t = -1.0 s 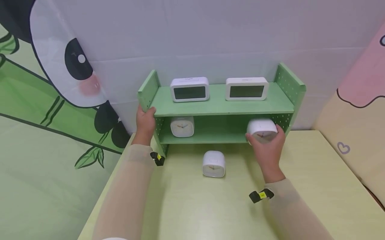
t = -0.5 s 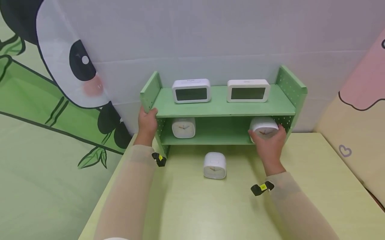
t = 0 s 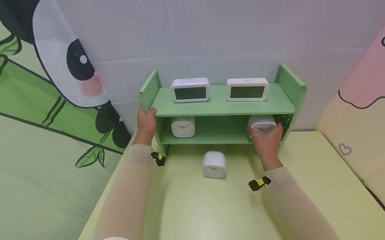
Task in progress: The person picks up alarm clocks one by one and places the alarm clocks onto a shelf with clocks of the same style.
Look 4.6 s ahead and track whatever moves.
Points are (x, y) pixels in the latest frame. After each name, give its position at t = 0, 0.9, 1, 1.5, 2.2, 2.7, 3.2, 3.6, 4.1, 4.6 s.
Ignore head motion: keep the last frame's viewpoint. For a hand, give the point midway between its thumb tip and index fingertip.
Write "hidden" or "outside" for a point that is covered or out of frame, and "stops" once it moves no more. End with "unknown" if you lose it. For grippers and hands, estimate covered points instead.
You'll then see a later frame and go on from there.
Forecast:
white square analog alarm clock: (214, 165) (214, 165) (214, 165) (214, 165) (214, 163) (213, 163) (213, 162) (216, 153) (222, 138) (222, 131)
right hand: (257, 124) (248, 145) (246, 148) (223, 159) (208, 160) (206, 161) (206, 159) (209, 152) (216, 137) (216, 129)

